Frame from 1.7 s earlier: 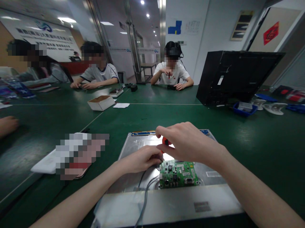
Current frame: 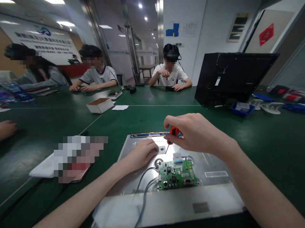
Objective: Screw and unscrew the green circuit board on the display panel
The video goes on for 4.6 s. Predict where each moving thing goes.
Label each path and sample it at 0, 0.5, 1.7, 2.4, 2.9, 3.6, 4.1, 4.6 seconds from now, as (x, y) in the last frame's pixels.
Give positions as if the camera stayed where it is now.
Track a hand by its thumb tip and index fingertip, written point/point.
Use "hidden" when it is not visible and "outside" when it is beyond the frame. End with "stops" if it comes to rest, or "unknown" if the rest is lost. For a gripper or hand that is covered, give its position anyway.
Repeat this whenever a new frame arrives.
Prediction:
orange and black screwdriver: (173, 133) (176, 137) (175, 142) (172, 154) (161, 170) stops
left hand: (155, 152)/(158, 153) (154, 153)/(155, 155) (160, 193)/(163, 196) (160, 190)/(162, 191) (156, 185)/(157, 188) (157, 185)/(155, 188) (156, 185)/(156, 188) (155, 184)/(159, 187)
right hand: (167, 136)/(168, 131) (170, 142)/(169, 134) (169, 149)/(167, 140) (167, 162)/(164, 157) (158, 176)/(159, 173) (161, 178)/(158, 175) (163, 176)/(159, 175) (161, 178)/(160, 173)

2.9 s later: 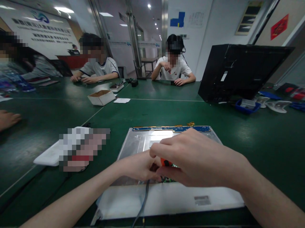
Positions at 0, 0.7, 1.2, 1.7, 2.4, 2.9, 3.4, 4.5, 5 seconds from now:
right hand: (162, 169)/(163, 166) (165, 171)/(163, 168) (167, 170)/(164, 168) (166, 171)/(165, 166) (167, 175)/(165, 170) (167, 175)/(164, 169) (162, 170)/(164, 165) (167, 173)/(163, 169) (167, 178)/(161, 171)

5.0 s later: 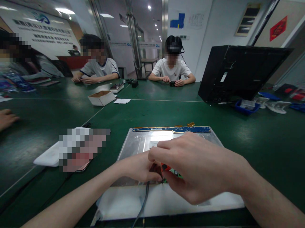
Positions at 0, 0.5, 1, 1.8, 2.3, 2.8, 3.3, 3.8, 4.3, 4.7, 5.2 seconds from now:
right hand: (167, 178)/(161, 171) (165, 177)/(162, 171) (163, 170)/(164, 168) (164, 175)/(162, 169) (162, 170)/(162, 166) (162, 166)/(162, 163) (168, 175)/(163, 170) (163, 167)/(163, 165) (166, 174)/(162, 169) (160, 171)/(162, 165) (164, 171)/(163, 168)

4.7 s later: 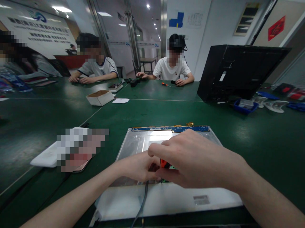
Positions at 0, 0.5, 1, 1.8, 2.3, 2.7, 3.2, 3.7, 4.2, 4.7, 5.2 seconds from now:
right hand: (159, 171)/(161, 164) (163, 171)/(162, 167) (166, 175)/(161, 169) (164, 171)/(162, 169) (166, 176)/(159, 170) (161, 172)/(160, 165) (165, 170)/(162, 166) (161, 168)/(160, 165) (161, 170)/(162, 166) (166, 176)/(161, 173) (166, 178)/(161, 172)

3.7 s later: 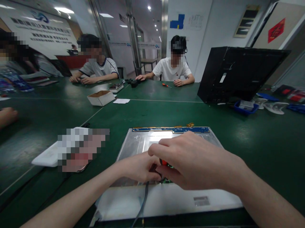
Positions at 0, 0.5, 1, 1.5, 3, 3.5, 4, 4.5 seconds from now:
right hand: (162, 168)/(161, 165) (162, 170)/(163, 167) (167, 176)/(162, 173) (167, 178)/(162, 173) (165, 175)/(161, 172) (166, 180)/(160, 173) (161, 171)/(162, 167) (162, 169)/(161, 166)

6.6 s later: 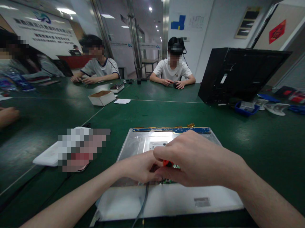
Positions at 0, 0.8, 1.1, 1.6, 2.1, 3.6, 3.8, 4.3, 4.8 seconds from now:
orange and black screwdriver: (167, 163) (175, 161) (174, 157) (169, 161) (168, 159) (168, 160) (166, 158) (173, 159) (172, 159)
right hand: (162, 173)/(167, 169) (169, 169)/(167, 148) (170, 162)/(171, 147) (165, 171)/(166, 151) (170, 169)/(166, 149) (167, 167)/(163, 154) (170, 167)/(164, 150) (168, 169)/(175, 151) (168, 168)/(174, 151)

